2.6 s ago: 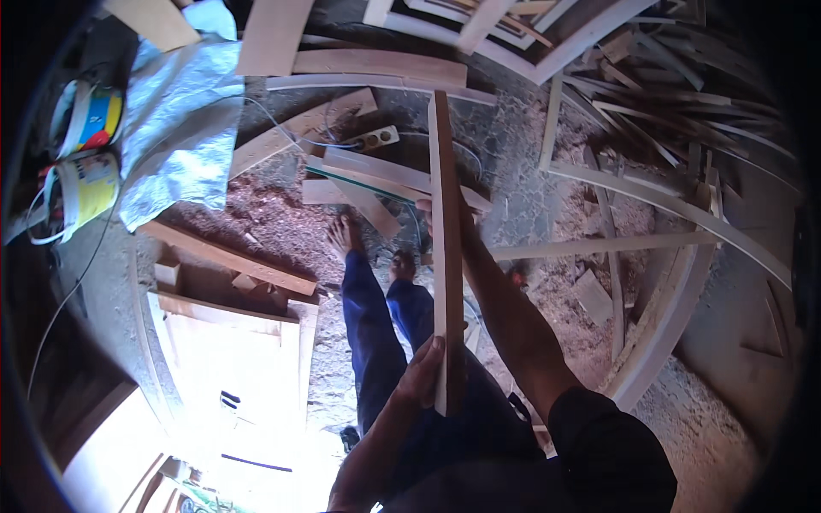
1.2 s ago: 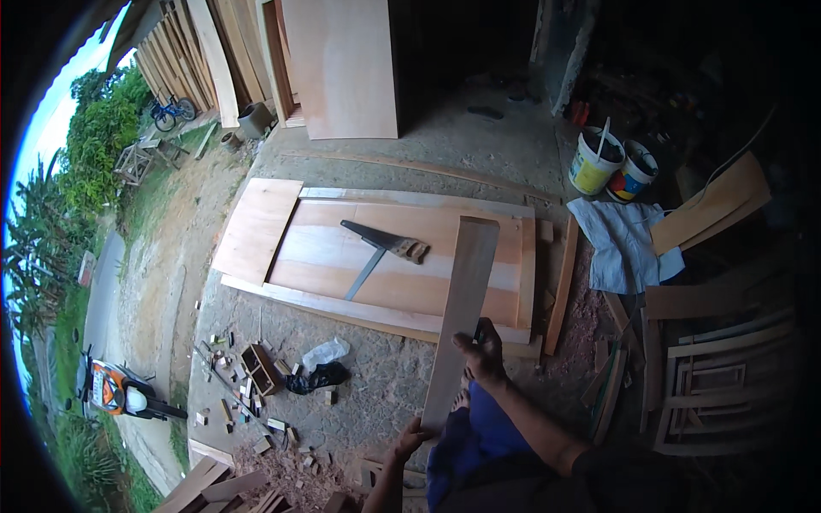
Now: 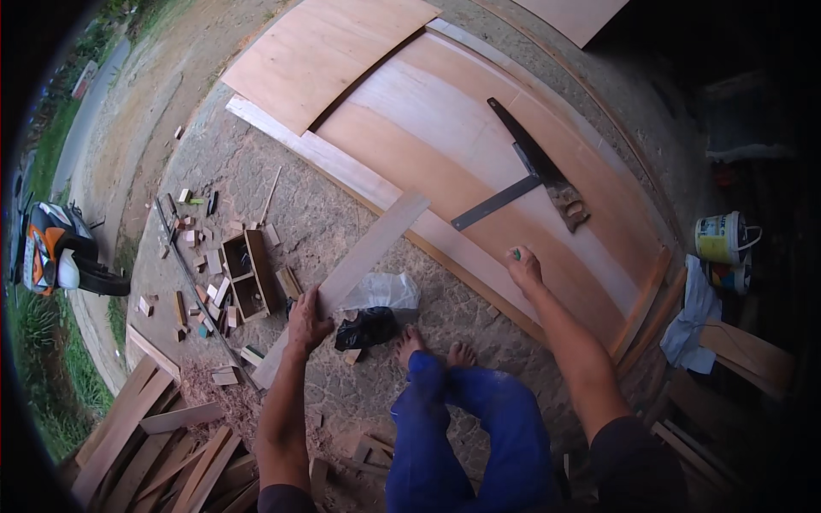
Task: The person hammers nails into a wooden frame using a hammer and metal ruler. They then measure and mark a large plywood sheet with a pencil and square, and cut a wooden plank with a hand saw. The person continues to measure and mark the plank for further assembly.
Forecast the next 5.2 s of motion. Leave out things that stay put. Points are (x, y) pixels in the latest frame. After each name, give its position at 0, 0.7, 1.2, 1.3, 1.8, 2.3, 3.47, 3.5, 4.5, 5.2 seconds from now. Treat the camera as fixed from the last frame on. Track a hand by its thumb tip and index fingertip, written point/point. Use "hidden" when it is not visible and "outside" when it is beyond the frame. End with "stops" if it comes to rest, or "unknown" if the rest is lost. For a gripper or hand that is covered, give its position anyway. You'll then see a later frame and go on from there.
long wooden plank: (340, 285) (321, 234) (324, 231) (320, 235) (312, 243) (318, 241) (318, 239) (317, 239) (317, 241) (311, 238)
metal try square: (503, 199) (500, 198) (529, 171) (489, 180) (399, 202) (406, 206) (405, 204) (405, 204) (409, 205) (401, 201)
green pencil: (517, 255) (524, 186) (511, 178) (508, 176) (422, 212) (447, 200) (414, 186) (414, 186) (418, 186) (422, 206)
left hand: (328, 319)/(318, 283) (313, 255)/(298, 226) (324, 254)/(303, 229) (323, 247)/(301, 225) (368, 189)/(355, 175) (374, 187)/(362, 177) (374, 187)/(361, 177) (375, 187)/(361, 177) (378, 185)/(364, 177) (372, 192)/(349, 182)
right hand: (507, 251)/(511, 253) (502, 182)/(526, 191) (533, 159)/(528, 162) (491, 167)/(488, 166) (409, 210)/(414, 203) (456, 187)/(445, 198) (408, 186)/(410, 182) (407, 185)/(409, 181) (411, 185)/(415, 184) (401, 228)/(416, 212)

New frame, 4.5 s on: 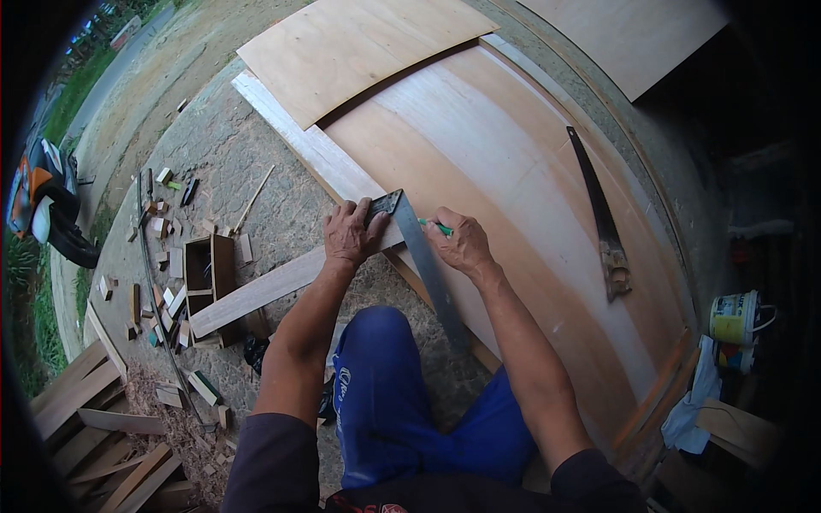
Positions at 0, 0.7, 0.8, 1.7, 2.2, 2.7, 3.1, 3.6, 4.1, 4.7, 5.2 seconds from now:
long wooden plank: (293, 276) (287, 270) (280, 275) (285, 295) (285, 298) (288, 297) (291, 298) (285, 295) (311, 284) (304, 290) (303, 265)
metal try square: (421, 250) (422, 277) (419, 270) (424, 276) (432, 273) (427, 277) (420, 286) (369, 333) (604, 298) (600, 329) (600, 329)
hand saw with wooden handle: (603, 215) (603, 215) (603, 215) (603, 215) (603, 215) (603, 215) (603, 215) (603, 215) (603, 215) (595, 218) (593, 248)
green pencil: (439, 227) (443, 273) (445, 266) (448, 269) (455, 268) (457, 259) (425, 257) (437, 288) (589, 277) (596, 286) (596, 286)
left hand: (385, 217)/(368, 204) (374, 225)/(348, 208) (370, 243)/(351, 229) (389, 263)/(366, 212) (390, 261)/(376, 215) (388, 262)/(377, 217) (395, 259)/(383, 217) (401, 259)/(389, 216) (396, 259)/(374, 249) (386, 266)/(370, 249) (388, 235)/(385, 224)
right hand: (429, 224)/(434, 224) (404, 279)/(427, 261) (401, 266)/(420, 257) (420, 267)/(423, 253) (427, 269)/(426, 256) (444, 261)/(448, 237) (443, 262)/(434, 241) (430, 293)/(450, 256) (559, 293)/(572, 264) (592, 278)/(602, 251) (580, 328)/(605, 290)

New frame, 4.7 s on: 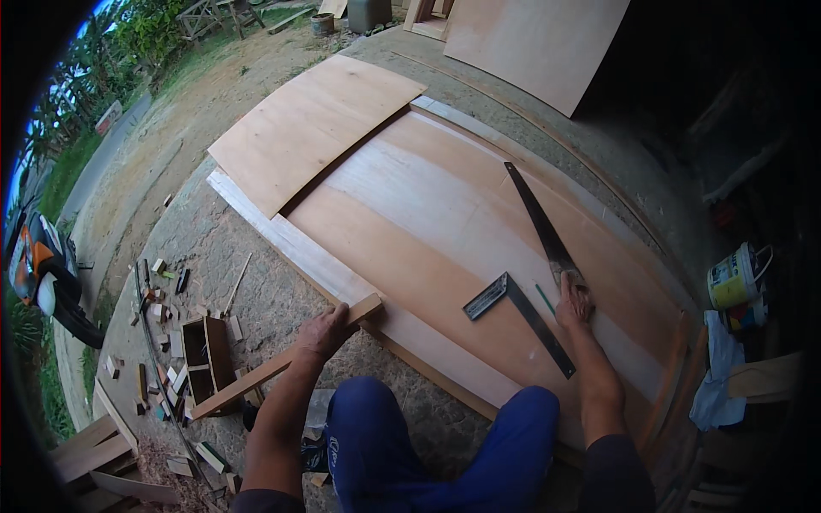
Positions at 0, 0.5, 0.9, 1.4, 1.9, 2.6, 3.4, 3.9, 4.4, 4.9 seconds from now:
long wooden plank: (289, 357) (286, 335) (287, 334) (287, 335) (287, 334) (285, 334) (288, 337) (286, 344) stops
hand saw with wooden handle: (549, 240) (513, 264) (425, 331) (424, 339) (422, 340) (413, 332) (435, 369) (402, 331) (394, 318) (390, 316)
left hand: (359, 328)/(342, 314) (357, 300)/(352, 291) (371, 294)/(365, 286) (382, 271)/(371, 288) (381, 272)/(368, 286) (381, 275)/(368, 289) (372, 296)/(366, 291) (369, 303)/(363, 299) stops
right hand: (565, 298)/(569, 269) (535, 345)/(556, 301) (469, 396)/(482, 368) (468, 410)/(481, 378) (468, 411)/(480, 377) (453, 395)/(463, 363) (487, 456)/(501, 424) (441, 394)/(451, 361) (429, 379)/(440, 346) (428, 373)/(438, 340)

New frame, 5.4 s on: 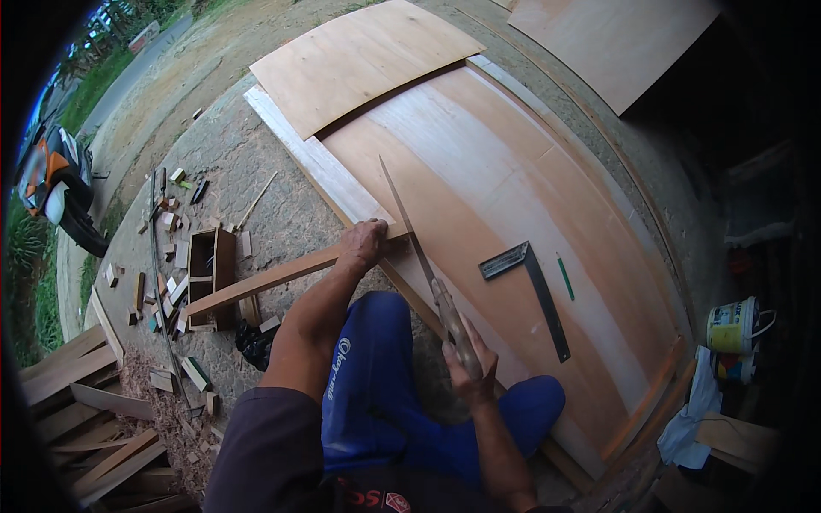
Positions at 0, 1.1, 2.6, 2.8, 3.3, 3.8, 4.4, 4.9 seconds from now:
hand saw with wooden handle: (427, 269) (455, 335) (438, 299) (418, 239) (419, 250) (423, 261) (448, 327) (454, 346)
right hand: (447, 346)/(463, 315) (471, 419)/(482, 390) (457, 385)/(471, 358) (432, 315)/(447, 285) (433, 324)/(447, 295) (441, 341)/(453, 312) (469, 417)/(477, 389) (468, 418)/(477, 391)

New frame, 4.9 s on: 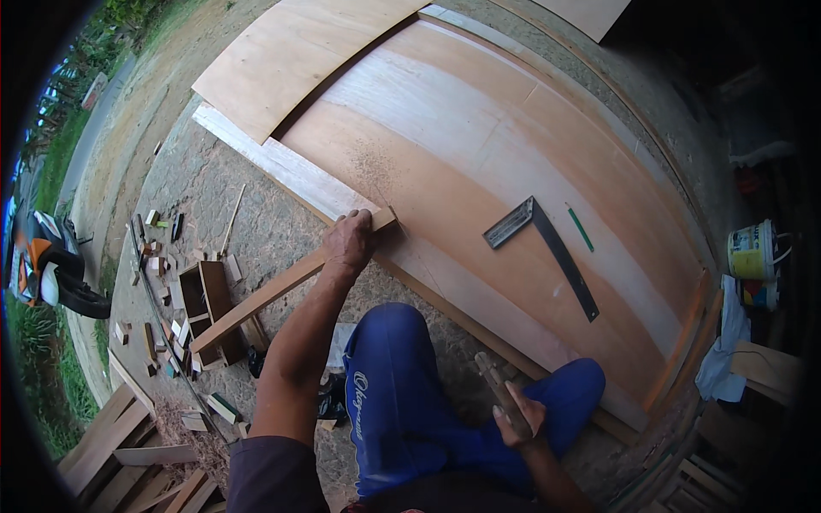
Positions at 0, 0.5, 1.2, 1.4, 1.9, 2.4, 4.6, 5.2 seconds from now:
hand saw with wooden handle: (467, 333) (455, 321) (402, 228) (449, 309) (440, 294) (442, 303) (601, 235) (578, 228)
clear whitish plastic bag: (341, 344) (341, 344) (341, 344) (341, 344) (341, 344) (341, 344) (341, 344) (327, 359)
left hand: (372, 232)/(365, 227) (370, 230)/(364, 227) (366, 228)/(364, 224) (366, 230)/(361, 227) (370, 230)/(359, 227) (366, 229)/(354, 228) (382, 224)/(377, 202) (372, 383)/(374, 361)
right hand: (497, 407)/(501, 378) (492, 409)/(501, 383) (436, 308)/(444, 274) (487, 390)/(492, 363) (481, 382)/(488, 354) (474, 385)/(483, 354) (591, 324)/(593, 302) (569, 328)/(568, 295)

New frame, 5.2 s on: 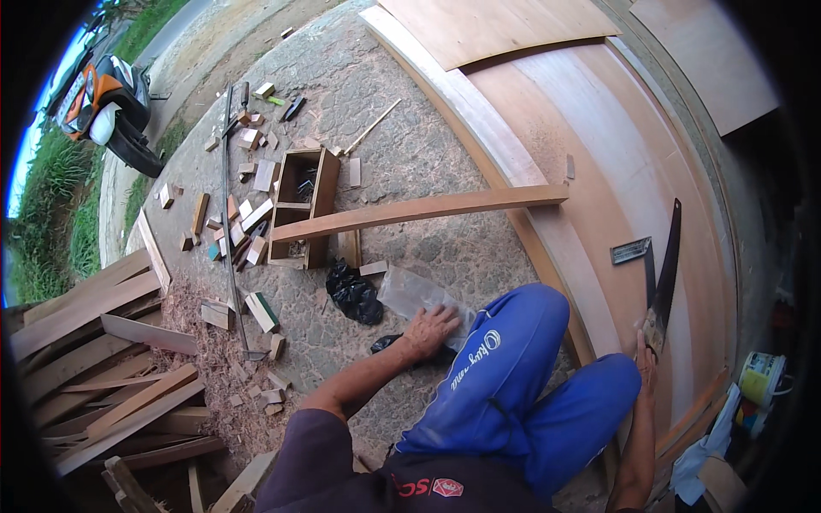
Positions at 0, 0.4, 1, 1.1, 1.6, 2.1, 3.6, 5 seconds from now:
long wooden plank: (417, 209) (417, 209) (417, 209) (417, 209) (413, 216) (474, 100) (545, 89) (529, 85)
hand saw with wooden handle: (667, 280) (662, 281) (690, 297) (686, 283) stops
green pencil: (673, 281) (673, 281) (673, 281) (673, 281) (667, 275) (672, 269) (566, 80) (555, 107)
clear whitish plastic bag: (421, 301) (364, 330) (334, 318) (334, 318) (334, 318) hidden hidden hidden
left hand: (445, 341)/(457, 321) (384, 343)/(385, 336) (332, 300)/(330, 281) (337, 268)/(334, 243) (378, 232)/(364, 211) (466, 101)/(454, 112) (491, 122)/(482, 88) (492, 99)/(488, 89)
right hand: (627, 360)/(639, 331) (615, 359)/(627, 329) (663, 368)/(663, 340) (667, 352)/(670, 327) (659, 290)/(664, 290) (660, 291)/(664, 291) (547, 80)/(554, 88) (551, 116)/(546, 107)

